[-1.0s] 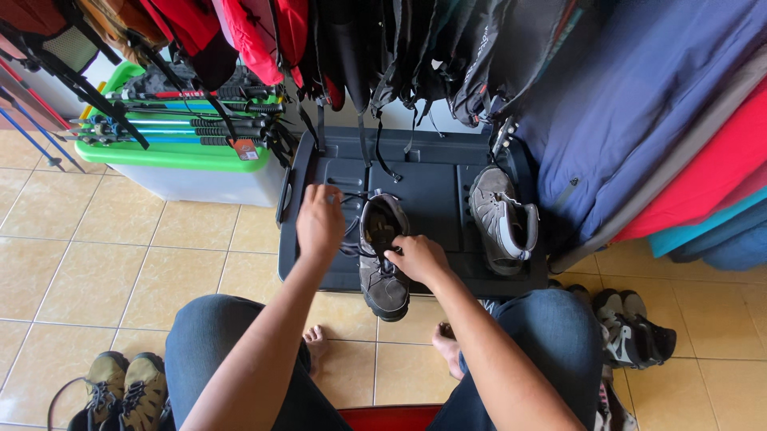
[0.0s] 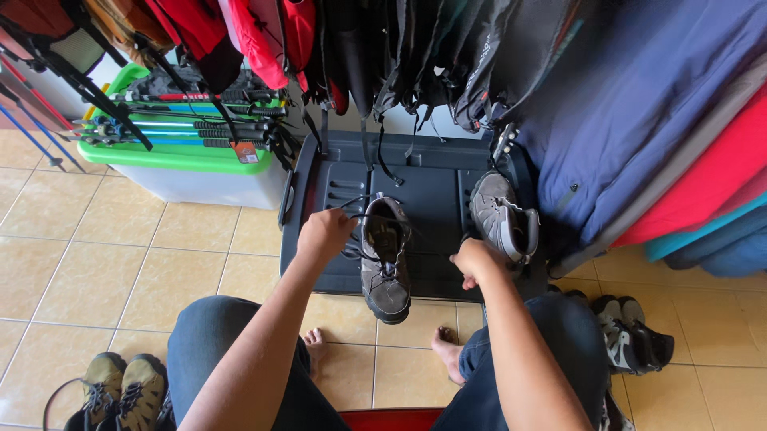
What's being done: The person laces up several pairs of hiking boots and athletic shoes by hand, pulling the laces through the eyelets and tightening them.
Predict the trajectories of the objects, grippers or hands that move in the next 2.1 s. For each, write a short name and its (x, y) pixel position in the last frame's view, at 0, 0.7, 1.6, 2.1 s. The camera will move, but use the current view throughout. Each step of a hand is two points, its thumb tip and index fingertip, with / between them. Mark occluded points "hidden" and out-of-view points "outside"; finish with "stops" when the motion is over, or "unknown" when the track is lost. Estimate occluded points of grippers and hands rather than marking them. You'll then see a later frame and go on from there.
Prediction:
black shoelace: (381, 255) (380, 226) (390, 255) (384, 263)
left hand: (358, 223)/(346, 229) (392, 225)/(397, 220) (370, 266)/(364, 264) (365, 244)/(359, 251)
right hand: (453, 255)/(460, 273) (371, 263)/(381, 265) (445, 259)/(450, 257) (432, 235)/(430, 241)

